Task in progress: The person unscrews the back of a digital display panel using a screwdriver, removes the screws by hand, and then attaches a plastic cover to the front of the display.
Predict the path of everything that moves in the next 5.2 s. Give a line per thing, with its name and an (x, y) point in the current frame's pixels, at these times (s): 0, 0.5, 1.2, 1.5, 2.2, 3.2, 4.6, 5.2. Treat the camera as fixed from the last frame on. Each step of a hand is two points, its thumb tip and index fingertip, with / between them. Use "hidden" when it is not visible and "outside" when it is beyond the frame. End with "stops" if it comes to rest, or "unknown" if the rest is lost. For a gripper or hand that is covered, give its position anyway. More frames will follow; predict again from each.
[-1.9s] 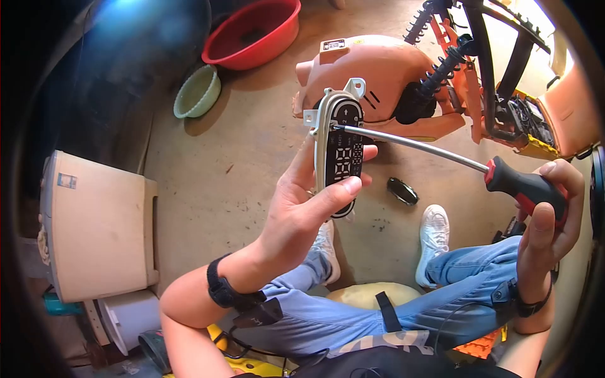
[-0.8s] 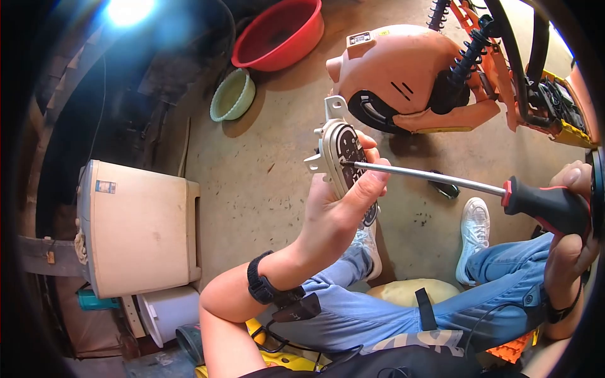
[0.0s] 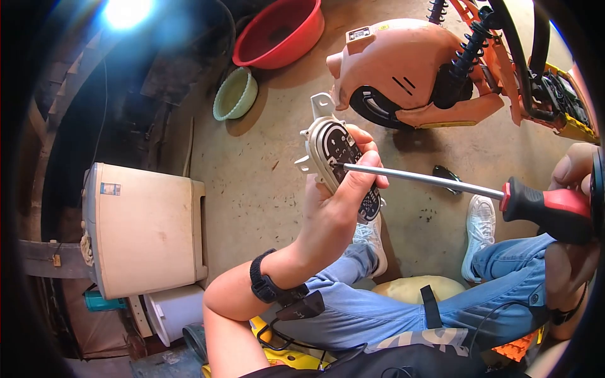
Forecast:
oval digital display panel: (342, 164) (340, 165) (348, 166) (349, 166) (347, 166) (322, 165) (411, 194) (422, 191)
red and black screwdriver: (485, 191) (489, 189) (488, 184) (486, 183) (490, 184) (500, 167) (515, 91) (518, 90)
left hand: (376, 159)/(368, 137) (375, 165)/(367, 140) (378, 168)/(374, 145) (381, 167)/(377, 146) (376, 166)/(372, 142) (351, 150)/(344, 119) (411, 198)/(432, 178) (428, 210)/(438, 184)

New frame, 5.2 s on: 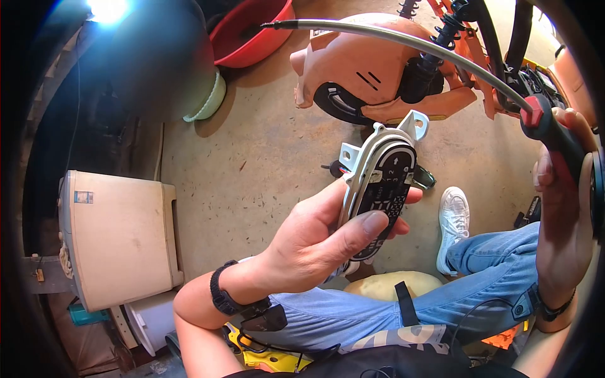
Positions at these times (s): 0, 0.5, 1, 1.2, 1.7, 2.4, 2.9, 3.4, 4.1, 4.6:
oval digital display panel: (378, 193) (375, 194) (371, 193) (371, 193) (370, 195) (352, 185) (392, 204) (395, 201) (397, 204) (396, 196)
red and black screwdriver: (492, 80) (492, 81) (494, 80) (494, 80) (495, 80) (492, 86) (444, 118) (398, 156) (401, 159) (403, 152)
left hand: (383, 215)/(399, 184) (380, 218)/(393, 176) (375, 214)/(391, 180) (375, 212)/(389, 182) (369, 208)/(388, 183) (346, 202)/(375, 179) (388, 220)/(412, 191) (393, 218)/(418, 185) (399, 228)/(420, 189) (405, 233)/(416, 177)

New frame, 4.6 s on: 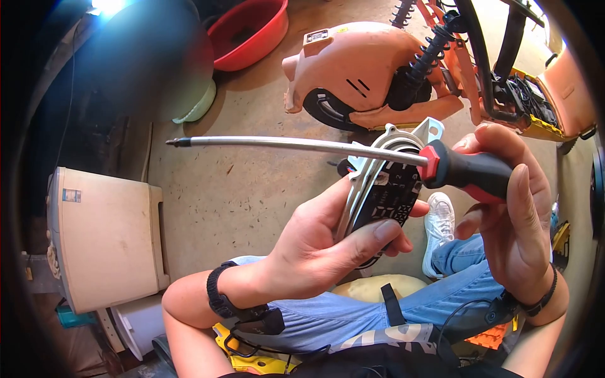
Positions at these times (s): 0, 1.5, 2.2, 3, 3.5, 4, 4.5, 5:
oval digital display panel: (383, 196) (387, 201) (387, 202) (306, 152) (278, 141) (284, 140) (291, 139) (297, 137)
red and black screwdriver: (389, 155) (395, 152) (397, 151) (460, 126) (446, 151) (443, 150) stops
left hand: (391, 229)/(401, 178) (396, 224)/(405, 184) (396, 224)/(408, 194) (310, 150)/(334, 140) (287, 139)/(306, 127) (296, 145)/(309, 131) (307, 149)/(311, 136) (311, 149)/(316, 142)
right hand: (529, 153)/(471, 123) (532, 152)/(471, 119) (532, 152)/(473, 118) (587, 201)/(557, 117) (560, 224)/(552, 138) (552, 221)/(543, 136) (556, 238)/(546, 153) (559, 234)/(545, 124)

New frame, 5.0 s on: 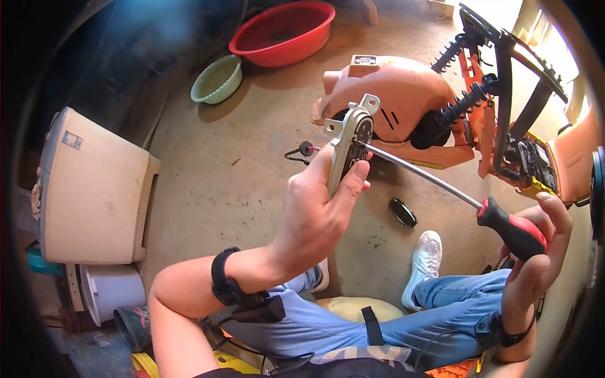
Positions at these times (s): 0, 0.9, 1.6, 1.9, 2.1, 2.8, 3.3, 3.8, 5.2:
red and black screwdriver: (468, 199) (467, 192) (462, 186) (465, 191) (470, 198) (469, 212) (465, 213) (470, 204) (464, 204)
right hand: (544, 268)/(546, 191) (541, 252)/(538, 191) (531, 245)/(531, 184) (536, 250)/(526, 198) (537, 261)/(531, 204) (519, 286)/(551, 225) (520, 299)/(552, 230) (529, 276)/(550, 205) (509, 280)/(551, 214)

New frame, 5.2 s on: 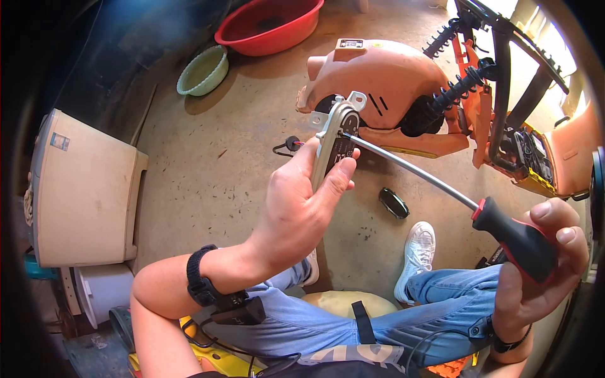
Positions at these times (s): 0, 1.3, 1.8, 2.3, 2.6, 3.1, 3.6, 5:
left hand: (352, 165)/(352, 156) (349, 165)/(350, 157) (350, 167)/(352, 157) (353, 167)/(354, 157) (351, 168)/(350, 155) (348, 172)/(346, 159) (345, 172)/(339, 159) (346, 172)/(341, 160)
right hand: (513, 292)/(563, 215) (526, 288)/(559, 196) (532, 290)/(557, 200) (542, 288)/(559, 195) (524, 272)/(561, 195) (531, 276)/(544, 206) (534, 273)/(545, 206) (531, 262)/(528, 206)

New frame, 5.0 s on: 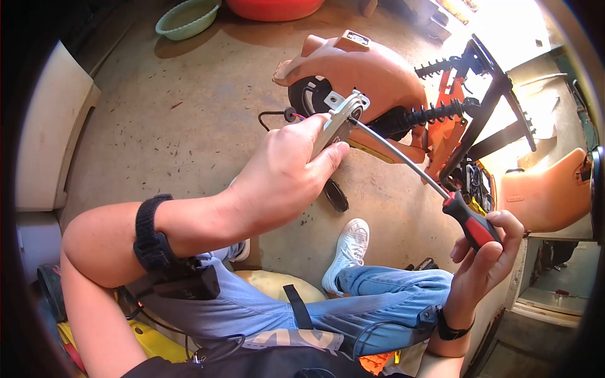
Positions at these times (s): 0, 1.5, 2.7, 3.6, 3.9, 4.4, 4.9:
oval digital display panel: (337, 129) (326, 108) (336, 111) (334, 119) (337, 111) (337, 117) (336, 118)
red and black screwdriver: (439, 189) (411, 196) (421, 197) (416, 201) (421, 200) (417, 205) (415, 206)
left hand: (346, 147)/(336, 135) (327, 130)/(323, 115) (344, 132)/(341, 117) (339, 138)/(335, 124) (346, 133)/(342, 119) (343, 139)/(338, 126) (342, 140)/(338, 126)
right hand: (500, 252)/(489, 217) (410, 255)/(440, 212) (462, 236)/(435, 211) (424, 243)/(443, 207) (455, 238)/(432, 211) (443, 243)/(431, 211) (432, 242)/(441, 208)

